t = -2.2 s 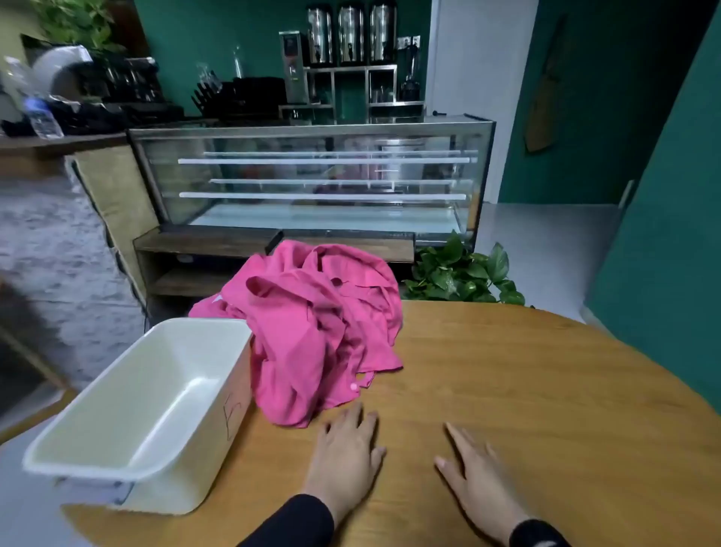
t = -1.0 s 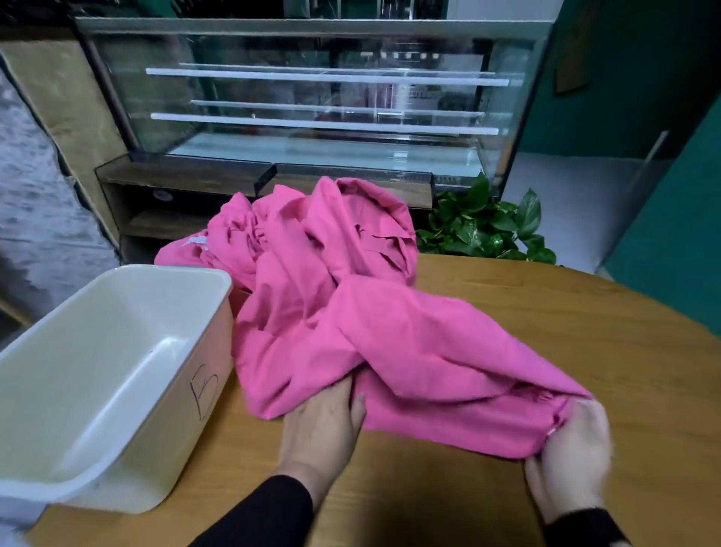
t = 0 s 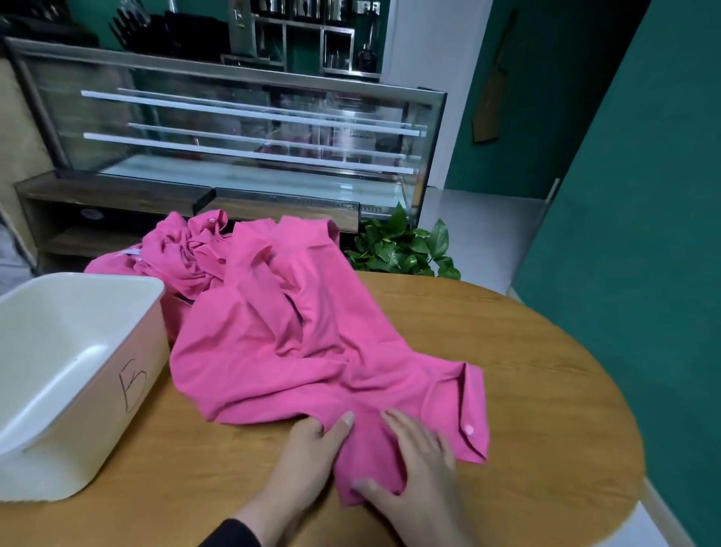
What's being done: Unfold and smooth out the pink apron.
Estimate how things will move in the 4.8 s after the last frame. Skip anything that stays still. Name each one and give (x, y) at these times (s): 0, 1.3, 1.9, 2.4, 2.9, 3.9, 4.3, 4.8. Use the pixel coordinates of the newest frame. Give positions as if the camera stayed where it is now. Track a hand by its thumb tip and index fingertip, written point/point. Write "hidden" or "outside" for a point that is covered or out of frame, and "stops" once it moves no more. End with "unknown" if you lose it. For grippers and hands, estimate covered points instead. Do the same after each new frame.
pink apron: (321, 344) (380, 379) (403, 345) (378, 356) (351, 317) (350, 357) (358, 311) (334, 328)
left hand: (357, 410)/(353, 438) (362, 299)/(347, 284) (289, 372)/(280, 384) (236, 277)/(227, 266) (122, 78)/(122, 140) (257, 219)/(231, 252) (269, 199)/(265, 239) (412, 393)/(419, 368)
right hand: (356, 474)/(377, 422) (466, 289)/(457, 316) (467, 302)/(517, 289) (521, 300)/(535, 290) (554, 302)/(558, 311) (458, 288)/(474, 334) (482, 346)/(464, 333) (419, 392)/(393, 357)

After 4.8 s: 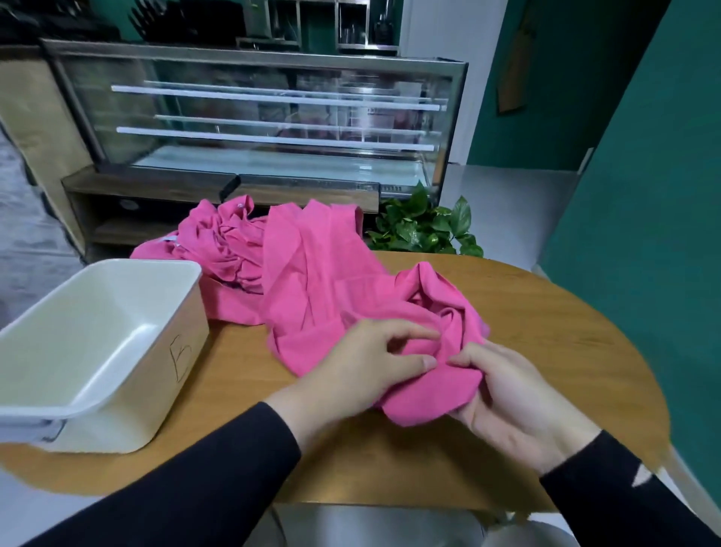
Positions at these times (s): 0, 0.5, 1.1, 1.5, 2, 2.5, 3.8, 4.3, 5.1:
pink apron: (360, 299) (366, 307) (369, 311) (368, 318) (357, 307) (369, 315) (362, 297) (362, 238) (362, 112)
left hand: (433, 360)/(440, 337) (402, 383)/(414, 376) (397, 367)/(392, 367) (398, 423)/(390, 416) (377, 389)/(362, 377) (328, 333)/(309, 326) (263, 274)/(227, 281) unknown
right hand: (440, 358)/(415, 327) (477, 332)/(449, 317) (462, 371)/(463, 350) (449, 323)/(464, 296) (418, 288)/(420, 287) (499, 312)/(510, 312) unknown

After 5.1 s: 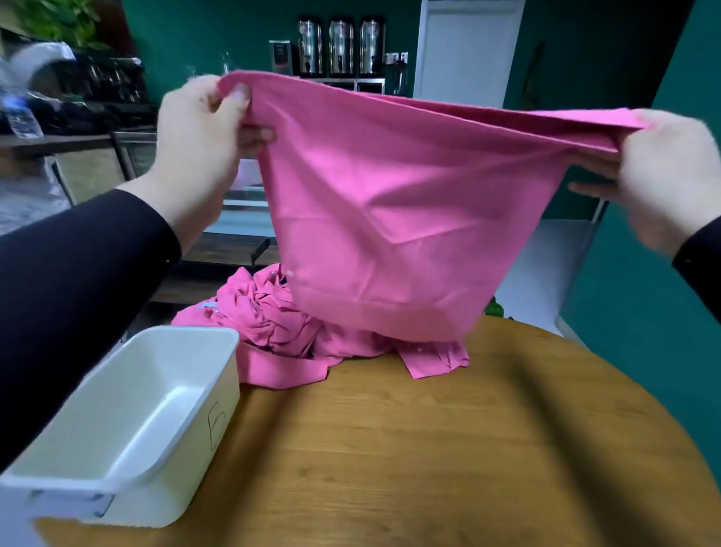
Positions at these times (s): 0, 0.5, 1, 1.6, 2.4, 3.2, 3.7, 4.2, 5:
pink apron: (394, 214) (443, 331) (476, 412) (456, 401) (458, 385) (465, 398) (460, 391) (463, 390) (472, 396)

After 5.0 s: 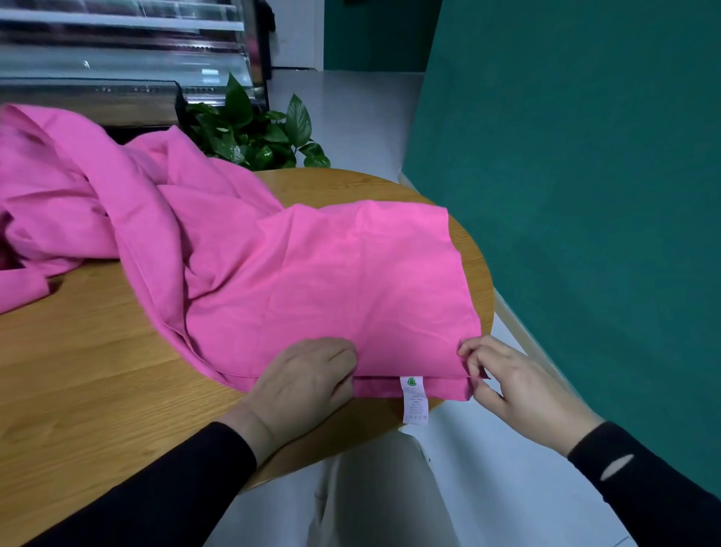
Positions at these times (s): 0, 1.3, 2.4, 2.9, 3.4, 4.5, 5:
pink apron: (254, 259) (263, 265) (291, 247) (307, 247) (306, 257) (276, 279) (277, 288)
left hand: (350, 377)/(343, 373) (462, 391)/(461, 398) (264, 345)/(254, 340) (275, 339)/(271, 324) (266, 339)/(262, 321) (76, 336)/(115, 319) (108, 391)/(121, 347)
right hand: (475, 384)/(483, 387) (480, 385)/(479, 390) (517, 270)/(515, 264) (334, 355)/(326, 322) (416, 306)/(409, 288) (354, 357)/(356, 296) (294, 364)/(279, 345)

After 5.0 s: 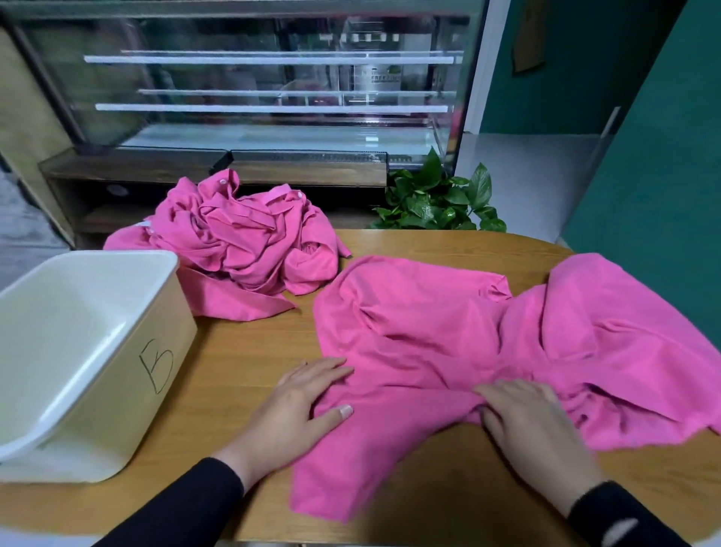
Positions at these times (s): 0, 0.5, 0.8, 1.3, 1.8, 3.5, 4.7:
pink apron: (490, 350) (508, 358) (466, 323) (483, 343) (477, 300) hidden (419, 237)
left hand: (351, 403)/(354, 367) (376, 394)/(389, 385) (330, 222)/(317, 208) (482, 482)/(402, 360) (294, 233)/(306, 260) unknown
right hand: (486, 428)/(477, 405) (468, 444)/(455, 417) (479, 259)/(489, 291) (494, 259)/(502, 293) (548, 218)/(544, 243) (490, 231)/(517, 158) (603, 157)/(584, 164)

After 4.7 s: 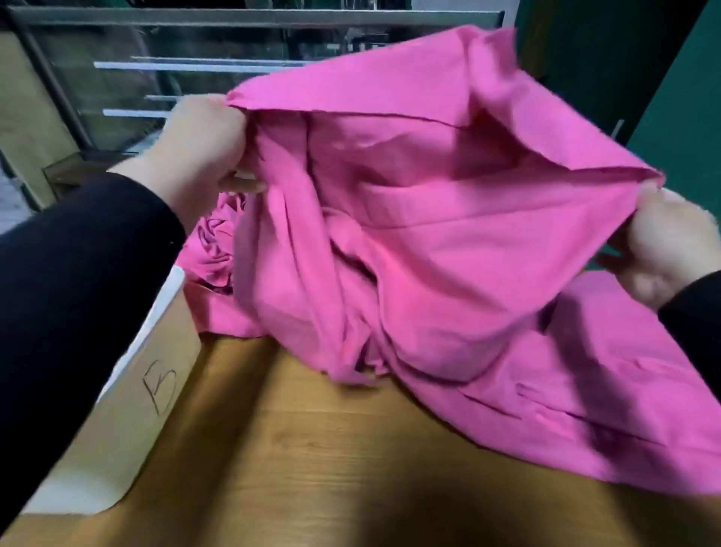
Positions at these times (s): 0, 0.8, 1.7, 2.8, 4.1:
pink apron: (439, 259) (434, 340) (416, 336) (408, 343) (368, 259)
left hand: (250, 119)/(258, 126) (293, 301)/(267, 302) (242, 385)/(257, 379) (252, 441)/(255, 465) (125, 217)/(148, 210)
right hand: (634, 181)/(613, 188) (426, 343)/(419, 321) (442, 365)/(434, 354) (428, 354)/(433, 362) (397, 27)/(399, 69)

